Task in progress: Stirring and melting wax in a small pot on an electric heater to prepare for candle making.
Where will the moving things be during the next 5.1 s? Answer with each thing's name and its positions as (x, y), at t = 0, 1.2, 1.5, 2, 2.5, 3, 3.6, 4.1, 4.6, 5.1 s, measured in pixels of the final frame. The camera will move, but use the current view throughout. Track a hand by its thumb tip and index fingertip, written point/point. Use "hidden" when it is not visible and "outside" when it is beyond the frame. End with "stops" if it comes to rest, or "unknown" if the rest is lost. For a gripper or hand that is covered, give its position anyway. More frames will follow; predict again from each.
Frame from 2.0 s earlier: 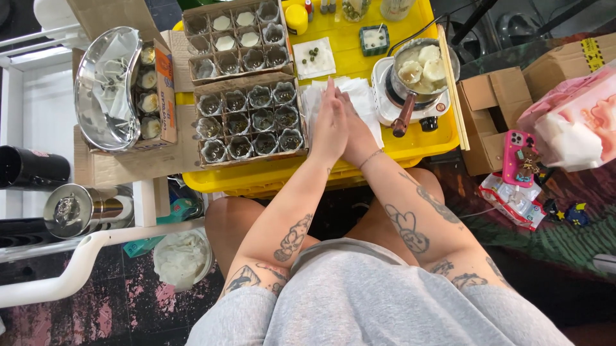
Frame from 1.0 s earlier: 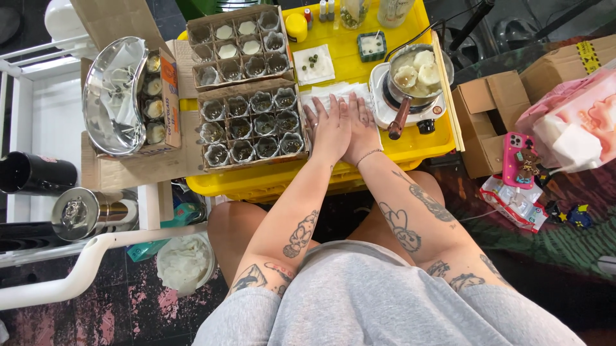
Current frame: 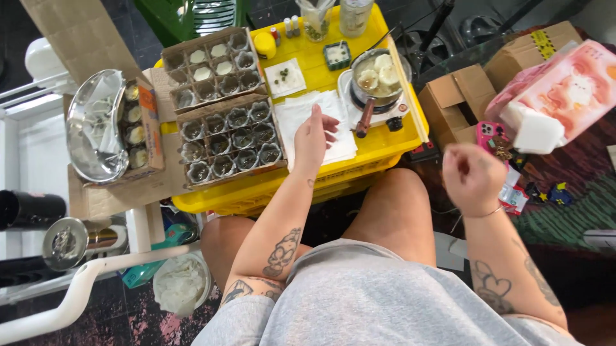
pair of wooden chopsticks: (408, 88) (436, 65) (427, 41) (417, 58) (436, 52) (422, 66) (421, 69) (441, 51) (408, 70) (392, 43)
left hand: (314, 107)/(334, 121) (369, 119)/(371, 132) (369, 120)/(373, 131) (371, 119)/(374, 131) (372, 118)/(373, 130) (362, 117)/(364, 129) stops
right hand: (447, 154)/(446, 157) (460, 49)/(450, 70) (443, 3)/(436, 38) (426, 29)/(431, 56) (458, 26)/(452, 55) (437, 45)/(437, 69) (436, 48)/(437, 75) (468, 16)/(455, 47) (415, 47)/(424, 66) (399, 21)/(403, 36)

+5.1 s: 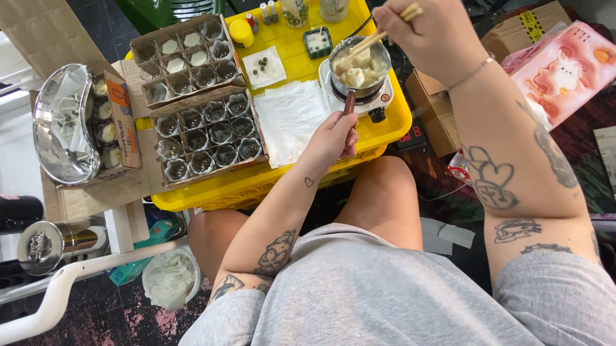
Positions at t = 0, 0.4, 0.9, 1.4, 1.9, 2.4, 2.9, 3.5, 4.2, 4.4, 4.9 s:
pair of wooden chopsticks: (378, 36) (356, 36) (373, 26) (393, 39) (397, 46) (415, 43) (398, 53) (394, 48) (397, 47) (416, 36) (398, 44)
left hand: (353, 114)/(355, 126) (350, 107)/(358, 115) (353, 109)/(357, 114) (354, 109)/(358, 114) (354, 110)/(358, 114) (355, 108)/(358, 113) (353, 108)/(358, 113) (353, 107)/(358, 112) (348, 103)/(352, 110) stops
right hand: (385, 12)/(390, 28) (341, 6)/(358, 30) outside/(379, 8) (402, 1)/(405, 41) (403, 12)/(413, 50) outside/(429, 45) (404, 21)/(410, 57) (402, 11)/(407, 51) (402, 15)/(410, 53) (432, 4)/(423, 42) (406, 10)/(411, 46)

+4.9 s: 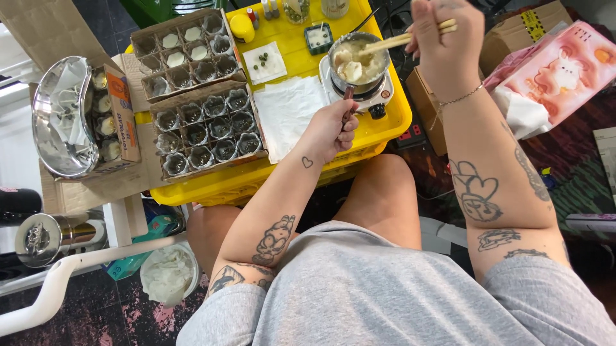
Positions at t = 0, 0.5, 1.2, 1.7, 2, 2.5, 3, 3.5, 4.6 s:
pair of wooden chopsticks: (404, 39) (379, 45) (388, 51) (407, 45) (392, 58) (403, 46) (426, 29) (415, 50) (420, 58)
right hand: (413, 4)/(417, 42) (378, 13)/(396, 46) (394, 19)/(401, 50) (430, 4)/(421, 44) (397, 26)/(399, 58) (414, 7)/(415, 45) outside/(437, 23) (427, 19)/(423, 50) (374, 112)/(392, 112)

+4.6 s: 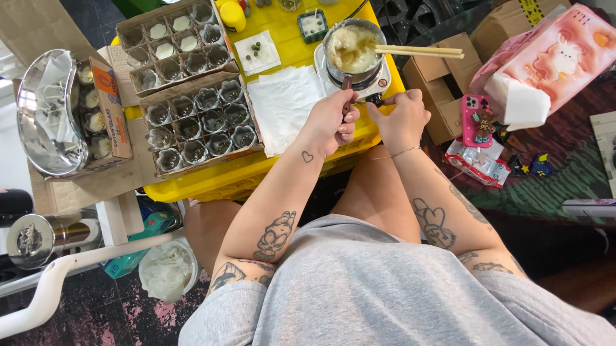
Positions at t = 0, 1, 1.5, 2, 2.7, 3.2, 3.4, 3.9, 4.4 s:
right hand: (369, 107)/(388, 106) (371, 112)/(385, 104) (370, 112)/(386, 106) (366, 107)/(386, 105) (366, 107)/(386, 105) (368, 102)/(388, 101) (369, 105)/(386, 104) (371, 106)/(388, 105) (374, 104)/(400, 98)

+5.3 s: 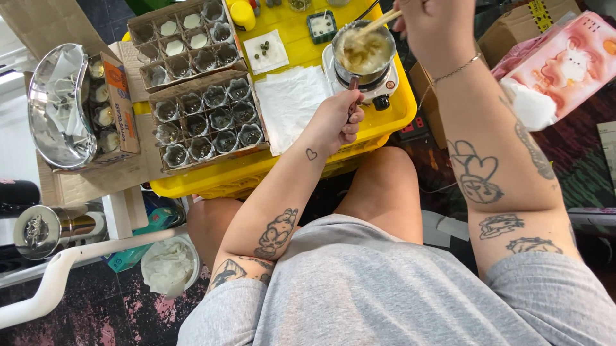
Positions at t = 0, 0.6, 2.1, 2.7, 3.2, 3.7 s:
pair of wooden chopsticks: (393, 15) (385, 42) (395, 28) (380, 35) (387, 24) (383, 33)
right hand: outside/(399, 10) (384, 21)/(393, 41) outside/(402, 1) (367, 5)/(378, 26) outside/(394, 9) (372, 13)/(387, 31)

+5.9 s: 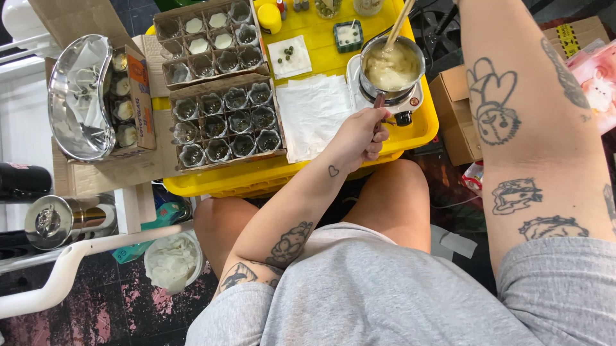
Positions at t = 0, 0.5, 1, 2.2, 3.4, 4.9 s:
pair of wooden chopsticks: hidden (449, 39) hidden (435, 56) (454, 41) (443, 69)

